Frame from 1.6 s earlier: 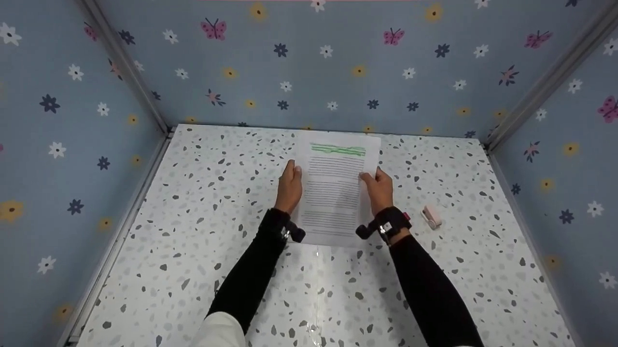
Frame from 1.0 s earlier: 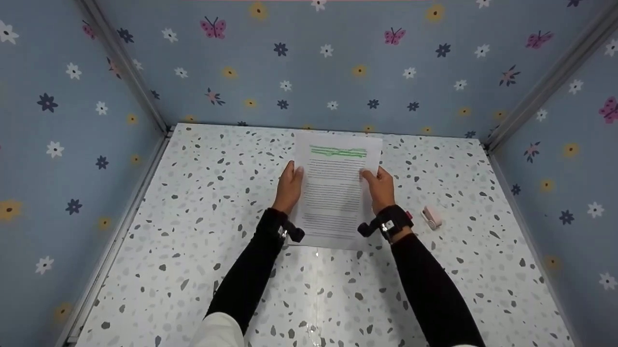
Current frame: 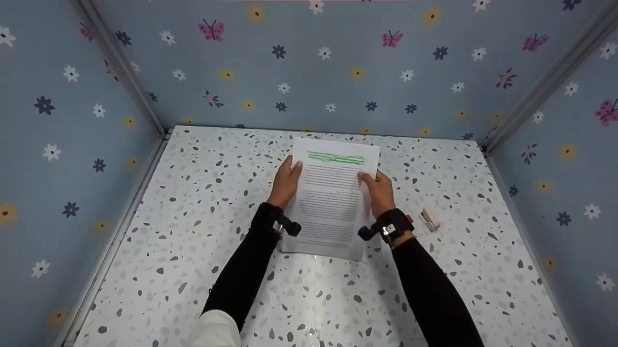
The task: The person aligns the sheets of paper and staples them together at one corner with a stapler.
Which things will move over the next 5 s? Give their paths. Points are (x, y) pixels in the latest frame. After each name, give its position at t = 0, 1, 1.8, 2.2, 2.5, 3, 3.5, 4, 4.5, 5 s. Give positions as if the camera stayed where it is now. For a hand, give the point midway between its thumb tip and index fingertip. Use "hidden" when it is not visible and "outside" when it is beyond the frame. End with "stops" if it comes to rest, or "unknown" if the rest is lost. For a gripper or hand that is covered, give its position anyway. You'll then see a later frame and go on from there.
stack of printed paper sheets with green highlighting: (329, 198) (330, 198) (329, 214) stops
left hand: (295, 152) (299, 135) (298, 154) (302, 156) (302, 157) (301, 158) (299, 157) (298, 156) (299, 166) (299, 168)

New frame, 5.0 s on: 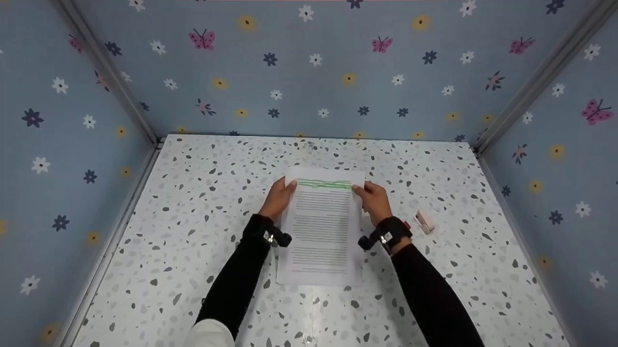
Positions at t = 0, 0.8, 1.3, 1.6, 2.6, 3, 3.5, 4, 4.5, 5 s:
stack of printed paper sheets with green highlighting: (322, 224) (324, 236) (325, 244) stops
small pink stapler: (425, 222) (425, 222) (425, 222) (425, 222) (428, 219) (410, 209) (377, 206) (373, 209) (369, 208) (367, 210)
left hand: (293, 174) (307, 177) (306, 187) (306, 189) stops
right hand: (346, 183) (352, 197) (353, 203) (376, 188) (416, 216) (397, 207) (366, 205) (363, 209) (359, 209) (353, 208)

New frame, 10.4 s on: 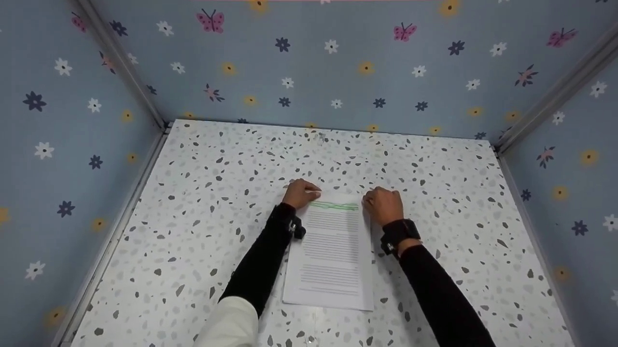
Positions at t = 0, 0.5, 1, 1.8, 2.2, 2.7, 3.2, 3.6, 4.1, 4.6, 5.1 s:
small pink stapler: (371, 201) (371, 202) (371, 202) (380, 199) (420, 193) (444, 210) (443, 212) (442, 212) stops
left hand: (312, 188) (313, 188) (312, 188) (312, 188) (312, 188) (312, 188) (312, 187) (313, 187) (312, 187) (310, 187) (303, 177)
right hand: (357, 195) (358, 193) (358, 193) (369, 190) (407, 183) (434, 198) (432, 200) (431, 199) (422, 180) (366, 199) (361, 213)

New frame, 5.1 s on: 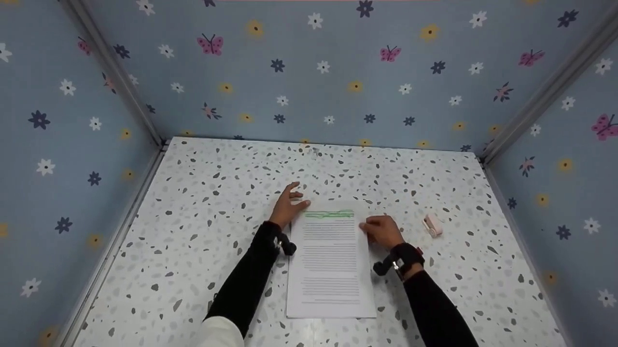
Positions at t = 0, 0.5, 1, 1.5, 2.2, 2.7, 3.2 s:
stack of printed paper sheets with green highlighting: (330, 256) (333, 252) (337, 241) (337, 244) stops
left hand: (299, 190) (295, 211) (297, 203) (297, 206) stops
right hand: (356, 224) (359, 219) (361, 207) stops

